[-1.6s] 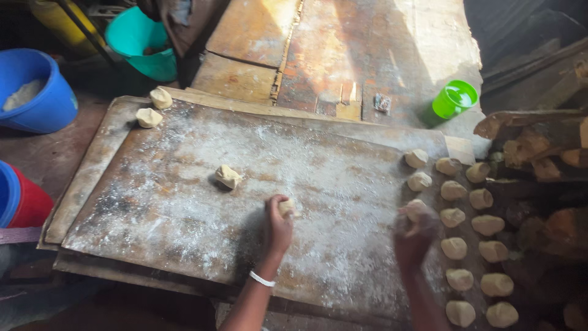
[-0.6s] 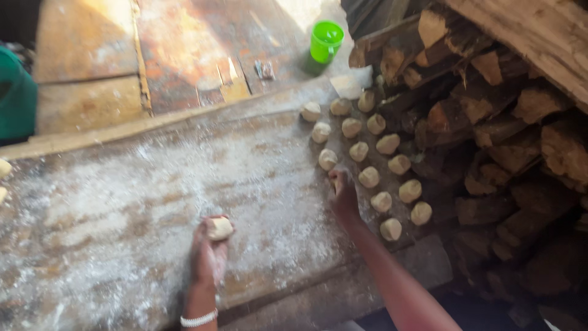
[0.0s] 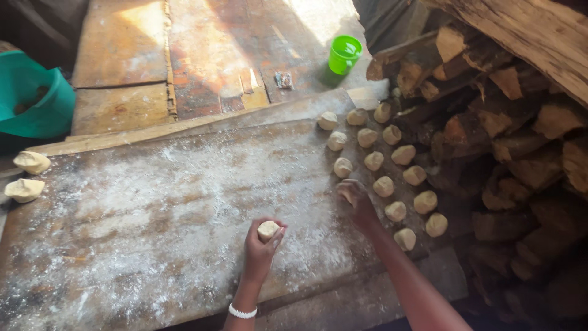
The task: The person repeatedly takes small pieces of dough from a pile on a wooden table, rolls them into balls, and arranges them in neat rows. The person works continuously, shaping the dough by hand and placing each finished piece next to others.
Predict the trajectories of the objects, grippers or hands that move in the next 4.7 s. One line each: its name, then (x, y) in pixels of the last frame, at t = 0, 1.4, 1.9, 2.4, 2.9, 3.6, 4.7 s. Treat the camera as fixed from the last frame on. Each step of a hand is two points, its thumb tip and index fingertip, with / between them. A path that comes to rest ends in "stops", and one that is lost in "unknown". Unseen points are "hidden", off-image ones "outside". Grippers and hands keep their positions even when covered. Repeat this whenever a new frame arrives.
dough piece: (268, 230) (340, 236) (352, 228) (347, 225) (362, 222) (360, 214) (360, 214)
left hand: (282, 229)/(276, 220) (331, 238)/(341, 236) (337, 223)/(341, 214) (346, 225)/(346, 217) (356, 228)/(358, 218) (164, 265)/(152, 256) (276, 202)/(268, 185)
right hand: (336, 196)/(337, 188) (342, 230)/(341, 221) (351, 223)/(349, 217) (352, 223)/(352, 213) (348, 196)/(346, 187) (269, 194)/(267, 179) (297, 223)/(299, 206)

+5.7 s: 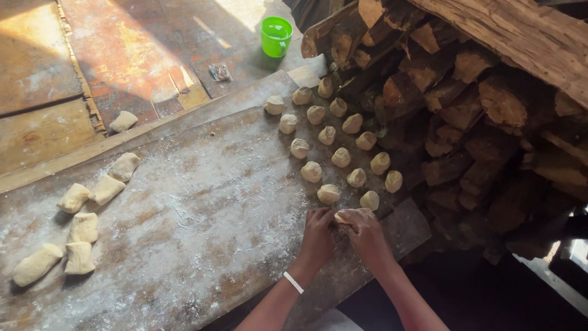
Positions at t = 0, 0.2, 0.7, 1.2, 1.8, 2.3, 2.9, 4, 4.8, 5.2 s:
dough piece: (124, 166) (124, 166) (124, 166) (180, 161) (249, 123) (239, 113) (249, 118) stops
dough piece: (123, 121) (123, 121) (123, 121) (123, 121) (135, 126) (168, 151) (188, 227) (256, 133) (257, 140) (257, 140)
dough piece: (107, 189) (107, 189) (107, 189) (107, 189) (107, 189) (107, 189) (107, 189) (107, 189) (115, 186) (226, 194)
left hand: (335, 232)/(336, 214) (337, 231)/(338, 213) (308, 222)/(310, 196) (184, 165)/(184, 155) (137, 126)/(129, 115) (166, 157)/(162, 147) (194, 225)/(186, 215) (220, 188)/(227, 181) (118, 192)/(101, 182) (228, 205)/(222, 192)
right hand: (344, 229)/(342, 214) (345, 225)/(344, 214) (340, 221)/(337, 211) (283, 206)/(277, 193) (256, 137)/(250, 131) (241, 118)/(237, 113) (247, 109)/(245, 107) (257, 137)/(257, 127) (235, 164)/(231, 160) (219, 191)/(218, 185)

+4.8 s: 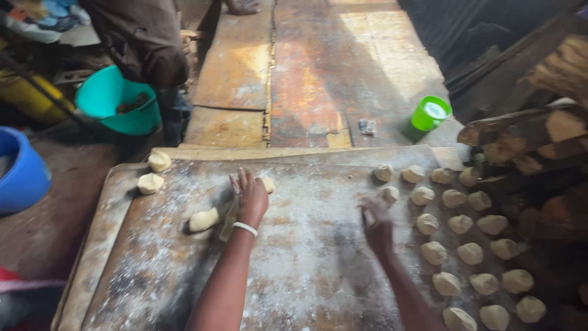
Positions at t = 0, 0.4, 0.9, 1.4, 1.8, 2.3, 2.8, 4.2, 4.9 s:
dough piece: (265, 185) (347, 232) (393, 216) (389, 220) (395, 220) stops
dough piece: (242, 180) (242, 180) (242, 180) (247, 180) (345, 254) (394, 252) (399, 251) (404, 253) (401, 247)
dough piece: hidden hidden (226, 177) (226, 177) (226, 177) (226, 177) (226, 177) (374, 285) (407, 280)
dough piece: (236, 206) (236, 206) (236, 206) (236, 206) (236, 206) (236, 206) (236, 208) (266, 226) (266, 226)
left hand: (264, 190)/(257, 178) (345, 243)/(345, 229) (302, 237)/(301, 228) (249, 188)/(245, 177) (338, 256)/(342, 236) (289, 244)/(286, 231) (247, 227)/(240, 216) (368, 284)/(368, 273) (408, 264)/(411, 252)
right hand: (365, 209)/(363, 204) (346, 228)/(345, 221) (389, 217)/(393, 216) (381, 224)/(387, 215) (352, 254)/(350, 246) (393, 244)/(396, 242) (390, 247)/(393, 245) (375, 291)/(379, 278) (407, 282)/(406, 271)

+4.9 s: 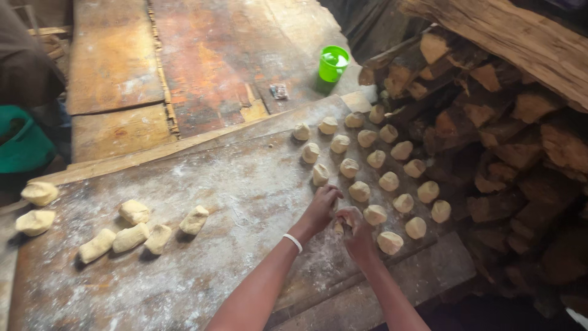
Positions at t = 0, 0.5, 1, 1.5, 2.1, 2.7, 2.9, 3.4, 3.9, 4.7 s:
dough piece: (341, 223) (344, 229) (337, 235) (339, 225) (351, 222) hidden hidden hidden hidden hidden
dough piece: (194, 221) (194, 221) (201, 219) (306, 257) (355, 253) stops
left hand: (341, 210)/(341, 199) (340, 207)/(341, 193) (206, 227)/(193, 212) (304, 267)/(300, 250) (355, 226)/(362, 214) (353, 230)/(361, 214) (353, 230)/(361, 218) (211, 222)/(212, 216) (160, 246)/(147, 236) (197, 247)/(176, 235)
right hand: (343, 226)/(340, 217) (342, 229)/(338, 218) (332, 237)/(330, 225) (307, 261)/(308, 245) (354, 252)/(350, 241) (357, 262)/(351, 239) (358, 261)/(351, 239) (302, 215)/(300, 212) (278, 153)/(281, 153) (180, 258)/(168, 240)

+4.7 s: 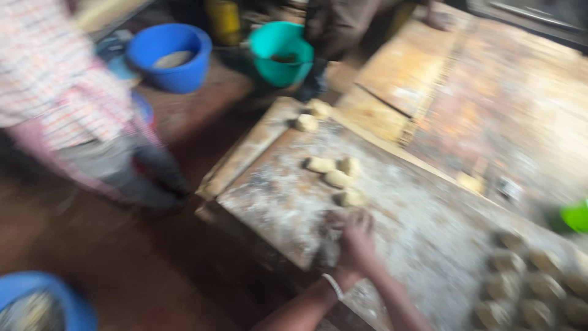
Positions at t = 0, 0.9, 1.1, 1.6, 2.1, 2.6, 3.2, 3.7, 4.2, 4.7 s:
dough piece: hidden (459, 266) (510, 235) (502, 230) (511, 230) (526, 230) stops
dough piece: (350, 166) (350, 166) (350, 166) (350, 166) (350, 166) (441, 248) (498, 250) (490, 248) (514, 248) (514, 248)
dough piece: (337, 179) (337, 179) (337, 179) (337, 179) (337, 179) (337, 179) (337, 179) (337, 179) (363, 204) (457, 269)
left hand: (372, 237)/(368, 215) (432, 265)/(435, 253) (420, 254)/(422, 239) (420, 254)/(424, 246) (386, 202)/(389, 187) (429, 240)/(437, 238) (434, 247)/(435, 250) (420, 239)/(422, 240) (368, 210)/(365, 198) (439, 262)/(445, 255)
right hand: (352, 230)/(358, 213) (441, 266)/(446, 251) (502, 237)/(505, 229) (492, 232)/(493, 223) (503, 231)/(504, 217) (455, 255)/(457, 241) (495, 249)/(491, 245) (479, 244)/(479, 243) (480, 259)/(476, 253) (459, 281)/(462, 266)

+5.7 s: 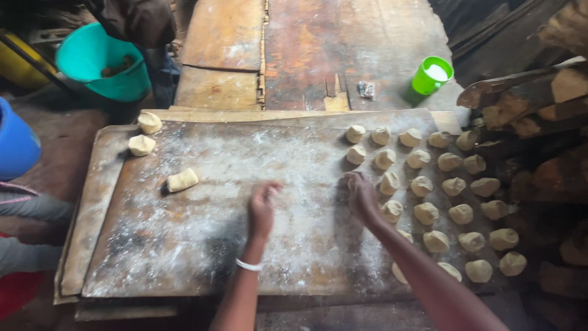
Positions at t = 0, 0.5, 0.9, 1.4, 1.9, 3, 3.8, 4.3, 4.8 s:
dough piece: (449, 271) (449, 271) (449, 271) (449, 271) (449, 271) (455, 284) (459, 285) (462, 287) hidden
dough piece: (398, 244) (398, 244) (398, 244) (398, 244) (398, 244) hidden (401, 247) (421, 251) (423, 263)
dough piece: (182, 180) (252, 198) (361, 211) (357, 215) (369, 216) (357, 218) stops
left hand: (268, 195)/(276, 191) (244, 195)/(248, 191) (325, 227)/(326, 213) (322, 229)/(330, 229) (367, 211)/(367, 205) (396, 252)/(408, 244) (391, 259)/(392, 231) (422, 265)/(420, 240) (423, 277)/(418, 253)
right hand: (348, 184)/(341, 175) (326, 223)/(322, 212) (361, 215)/(361, 205) (353, 213)/(353, 208) (371, 219)/(374, 206) (444, 270)/(450, 268) (427, 265)/(430, 250) (423, 258)/(414, 237) (433, 274)/(425, 248)

